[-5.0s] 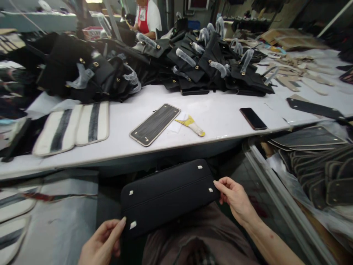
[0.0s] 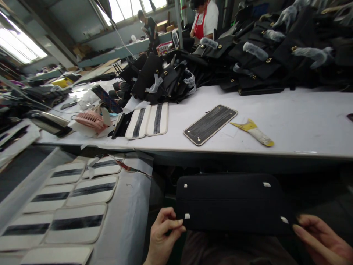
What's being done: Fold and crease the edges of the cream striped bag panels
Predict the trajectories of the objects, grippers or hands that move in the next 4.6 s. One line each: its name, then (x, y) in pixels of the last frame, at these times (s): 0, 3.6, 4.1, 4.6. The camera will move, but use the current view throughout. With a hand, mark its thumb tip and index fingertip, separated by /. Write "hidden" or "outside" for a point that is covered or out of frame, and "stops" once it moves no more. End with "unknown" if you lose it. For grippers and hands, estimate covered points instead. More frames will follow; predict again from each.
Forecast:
black bag with studded base panel: (231, 204) (185, 202) (137, 249) outside
right hand: (294, 226)/(297, 220) (247, 225)/(221, 168) (100, 188)/(129, 170) outside/(73, 263)

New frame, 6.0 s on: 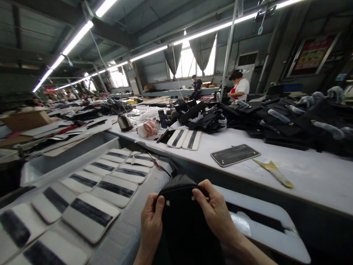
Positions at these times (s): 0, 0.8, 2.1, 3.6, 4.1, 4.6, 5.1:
black bag with studded base panel: (185, 225) (189, 220) (195, 220) (189, 226) (195, 231) (193, 234) (182, 233)
left hand: (163, 197)/(164, 206) (168, 196)/(167, 203) (174, 193)/(173, 201) (172, 191)/(170, 195) (179, 208)/(174, 200) (177, 219)/(175, 217) (166, 218)/(166, 220)
right hand: (194, 189)/(198, 198) (201, 185)/(202, 189) (204, 190)/(204, 191) (200, 197)/(200, 197) (202, 197)/(200, 202) (199, 212)/(199, 213) (199, 208)/(202, 192)

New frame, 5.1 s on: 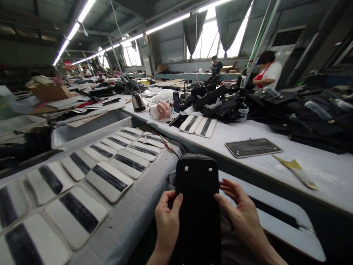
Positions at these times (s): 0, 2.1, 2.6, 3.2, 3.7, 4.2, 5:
black bag with studded base panel: (197, 210) (175, 242) (197, 214) (199, 209) (200, 207) (203, 211) (203, 212)
left hand: (182, 194)/(181, 195) (150, 152)/(155, 165) (175, 180)/(172, 168) (178, 181)/(173, 170) (179, 180)/(174, 169) (182, 179)/(180, 171) (180, 178)/(179, 171)
right hand: (218, 191)/(220, 177) (205, 205)/(206, 178) (220, 188)/(218, 184) (221, 177)/(219, 183) (224, 167)/(226, 180) (224, 172)/(223, 180) (217, 176)/(224, 186)

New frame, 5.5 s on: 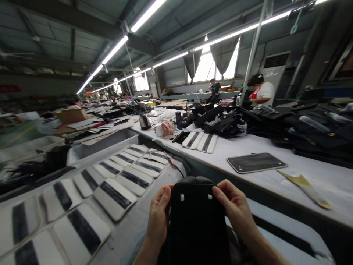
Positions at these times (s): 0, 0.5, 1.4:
black bag with studded base panel: (197, 223) (194, 226) (192, 232)
left hand: (170, 186)/(177, 187) (178, 185)/(175, 193) (181, 197)/(179, 195)
right hand: (213, 187)/(218, 197) (208, 187)/(214, 196) (206, 205)/(209, 210)

